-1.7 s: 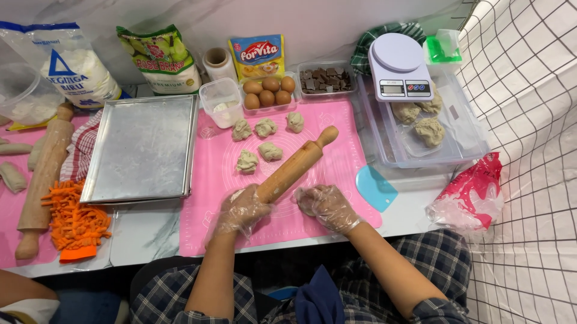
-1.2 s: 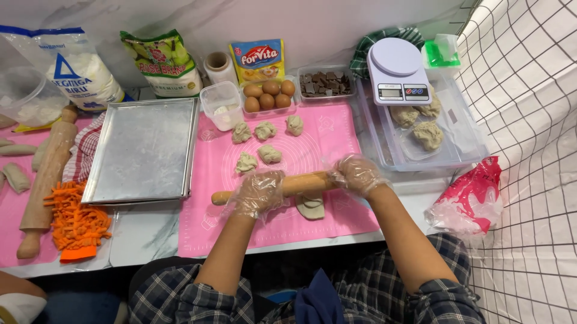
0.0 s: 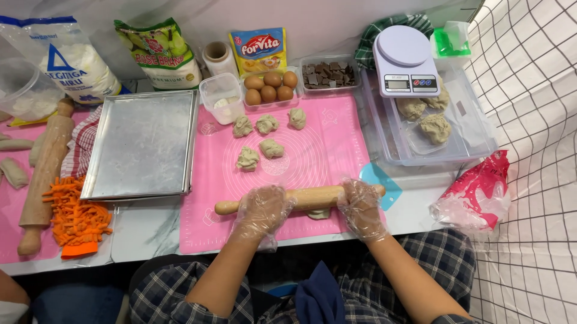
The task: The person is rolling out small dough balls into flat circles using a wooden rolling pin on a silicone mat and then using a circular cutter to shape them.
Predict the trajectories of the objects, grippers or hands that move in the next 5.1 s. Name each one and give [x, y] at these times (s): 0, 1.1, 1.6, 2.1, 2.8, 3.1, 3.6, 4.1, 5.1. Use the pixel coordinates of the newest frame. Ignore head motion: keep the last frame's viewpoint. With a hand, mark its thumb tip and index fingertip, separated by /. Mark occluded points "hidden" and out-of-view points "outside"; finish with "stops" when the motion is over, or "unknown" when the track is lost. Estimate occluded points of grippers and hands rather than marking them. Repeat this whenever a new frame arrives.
wooden rolling pin: [300, 199] [303, 219] [302, 202] [302, 192] [304, 220] [307, 220] [306, 215] [307, 212] [247, 158]
flattened dough piece: [318, 212] [318, 212] [318, 212] [318, 212] [318, 212] [318, 212] [318, 212] [318, 212] [261, 170]
left hand: [295, 203]/[277, 190] [298, 249]/[286, 209] [292, 206]/[280, 197] [292, 186]/[279, 186] [282, 231]/[286, 215] [288, 239]/[284, 218] [287, 238]/[284, 215] [288, 237]/[284, 213] [248, 202]/[233, 183]
right hand: [334, 198]/[340, 183] [344, 225]/[345, 209] [343, 183]/[350, 187] [335, 171]/[342, 181] [337, 217]/[343, 201] [381, 217]/[390, 203] [347, 245]/[349, 219] [368, 223]/[362, 225] [329, 201]/[330, 189]

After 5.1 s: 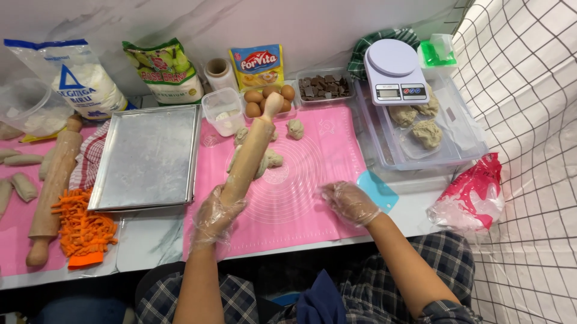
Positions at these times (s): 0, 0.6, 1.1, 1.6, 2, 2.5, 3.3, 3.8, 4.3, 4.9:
wooden rolling pin: [246, 164] [161, 159] [156, 153] [162, 155] [180, 154] [199, 157] [243, 167] [260, 180] [266, 184] [292, 190]
flattened dough piece: [259, 168] [155, 139] [138, 119] [154, 129] [187, 140] [211, 146] [258, 162] [273, 177] [277, 185] [298, 193]
left hand: [248, 206]/[233, 189] [197, 183]/[178, 183] [187, 176]/[175, 176] [195, 179]/[179, 179] [217, 184]/[196, 184] [229, 187]/[207, 183] [262, 204]/[246, 190] [258, 215]/[251, 192] [258, 220]/[254, 201] [283, 230]/[279, 205]
right hand: [326, 204]/[327, 193] [244, 96]/[244, 95] [214, 104]/[217, 108] [230, 95]/[229, 92] [313, 160]/[311, 156] [283, 211]/[294, 181] [288, 200]/[305, 164] [329, 169]/[341, 160] [337, 156]/[350, 139] [305, 187]/[307, 185]

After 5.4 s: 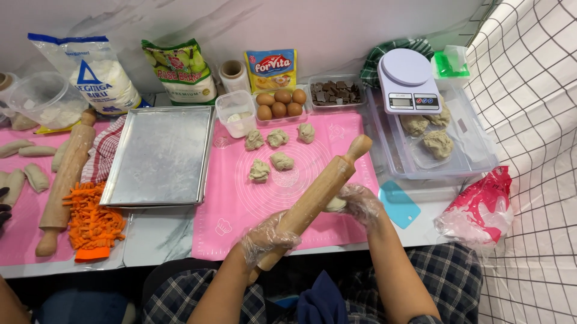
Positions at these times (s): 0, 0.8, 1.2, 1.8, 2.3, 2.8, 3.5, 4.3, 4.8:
wooden rolling pin: [309, 204] [299, 194] [311, 195] [310, 207] [307, 191] [311, 211] [324, 193] [282, 169] [303, 198]
flattened dough piece: [334, 203] [325, 196] [325, 196] [325, 196] [325, 196] [325, 196] [338, 203] [335, 180] [333, 200]
left hand: [301, 243]/[303, 217] [284, 222]/[282, 192] [296, 197]/[298, 188] [309, 211]/[293, 202] [295, 177]/[285, 178] [308, 226]/[294, 204] [316, 225]/[307, 209] [280, 217]/[277, 191] [291, 219]/[290, 196]
right hand: [338, 196]/[339, 188] [366, 178]/[372, 171] [339, 192]/[348, 189] [337, 208]/[348, 198] [339, 173]/[341, 172] [352, 201]/[360, 188] [327, 193]/[332, 188] [341, 197]/[335, 191] [351, 183]/[355, 179]

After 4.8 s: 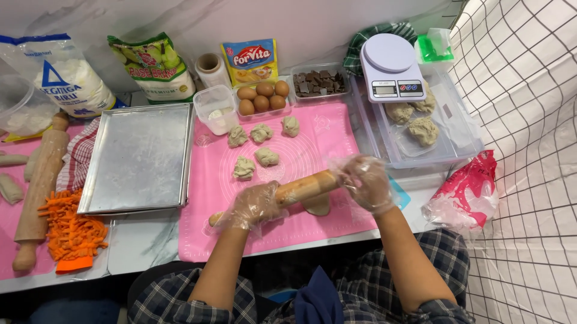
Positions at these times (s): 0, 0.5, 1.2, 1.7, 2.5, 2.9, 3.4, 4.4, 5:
wooden rolling pin: [290, 193] [290, 189] [292, 195] [294, 197] [303, 220] [296, 195] [296, 195] [276, 169] [271, 164]
flattened dough piece: [316, 203] [316, 203] [316, 203] [316, 203] [316, 203] [316, 203] [316, 203] [304, 194] [352, 177]
left hand: [279, 216]/[277, 191] [288, 208]/[276, 183] [292, 202]/[276, 190] [299, 205]/[282, 189] [288, 237]/[284, 211] [283, 179]/[269, 172] [270, 203]/[276, 190] [272, 203]/[260, 189] [261, 194]/[251, 174]
right hand: [339, 175]/[342, 170] [324, 172]/[329, 172] [329, 184]/[335, 175] [332, 178]/[335, 180] [343, 205]/[349, 207] [334, 168]/[340, 169] [332, 168]/[338, 173] [299, 197]/[301, 196] [356, 173]/[362, 164]

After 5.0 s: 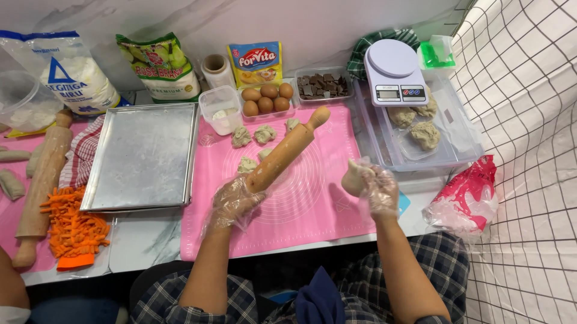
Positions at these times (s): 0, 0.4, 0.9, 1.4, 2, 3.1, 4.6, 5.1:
wooden rolling pin: [275, 164] [276, 166] [289, 194] [291, 200] [297, 220] [307, 196] [208, 182] [217, 216]
flattened dough piece: [354, 178] [309, 198] [313, 208] [313, 208] [313, 208] [324, 190] [310, 195] [312, 195]
left hand: [264, 193]/[255, 174] [264, 197]/[252, 175] [278, 211]/[272, 189] [282, 225]/[276, 190] [294, 257]/[280, 214] [287, 209]/[278, 191] [231, 208]/[215, 198] [231, 224]/[198, 201]
right hand: [358, 176]/[364, 166] [327, 193]/[326, 185] [348, 178]/[350, 172] [331, 190]/[333, 186] [331, 221]/[340, 210] [327, 192]/[330, 195] [335, 207]/[327, 195] [340, 200]/[341, 190]

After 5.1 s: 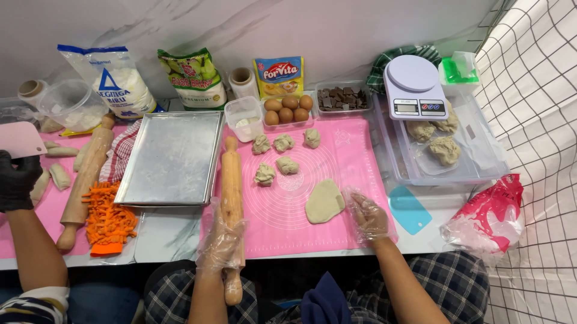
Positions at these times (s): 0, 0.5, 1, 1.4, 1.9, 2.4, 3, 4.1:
wooden rolling pin: [232, 214] [230, 201] [222, 189] [227, 188] stops
roll of masking tape: hidden hidden hidden hidden hidden outside outside [329, 199]
left hand: [244, 222]/[215, 198] [246, 208]/[217, 190] [241, 192]/[219, 201] [244, 195]/[220, 201] [242, 192]/[231, 179] outside outside [310, 206]/[315, 211]
right hand: [352, 207]/[353, 197] [368, 195]/[371, 189] [373, 183]/[379, 181] [381, 191]/[384, 185] [376, 184]/[377, 182] [365, 196]/[366, 191] [365, 182]/[368, 179] [347, 203]/[344, 194]

